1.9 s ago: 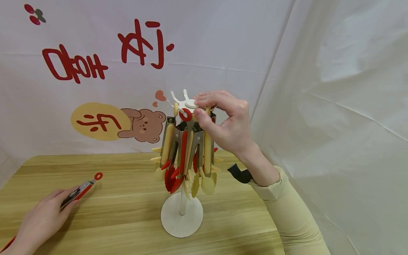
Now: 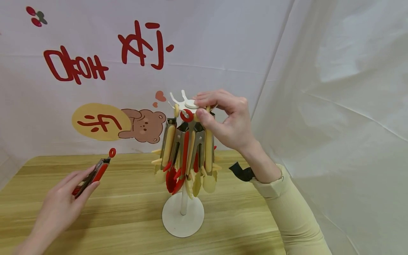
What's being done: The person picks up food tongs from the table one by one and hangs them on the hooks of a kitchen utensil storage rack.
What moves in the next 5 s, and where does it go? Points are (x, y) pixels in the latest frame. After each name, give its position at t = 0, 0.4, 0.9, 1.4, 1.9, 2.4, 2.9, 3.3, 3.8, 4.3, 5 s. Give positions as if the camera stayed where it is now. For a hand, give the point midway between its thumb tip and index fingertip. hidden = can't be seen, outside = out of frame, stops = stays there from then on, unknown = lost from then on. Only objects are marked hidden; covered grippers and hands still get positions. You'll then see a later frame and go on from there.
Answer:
red and steel food tongs: (86, 184) (94, 179) (103, 171) (110, 164) (121, 156) (130, 150) (141, 144) (147, 139) (151, 135) (152, 133) (153, 132)
left hand: (97, 176) (102, 171) (107, 163) (113, 157) (122, 151) (133, 145) (144, 138) (149, 132) (154, 127) stops

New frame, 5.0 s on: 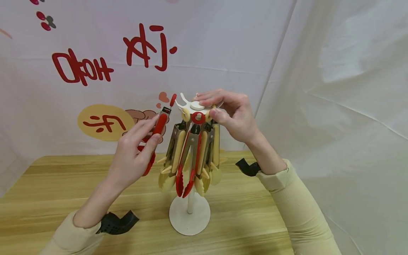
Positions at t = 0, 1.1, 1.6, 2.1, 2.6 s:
red and steel food tongs: (157, 132) (163, 138) (165, 139) stops
left hand: (160, 126) (165, 131) (168, 132) stops

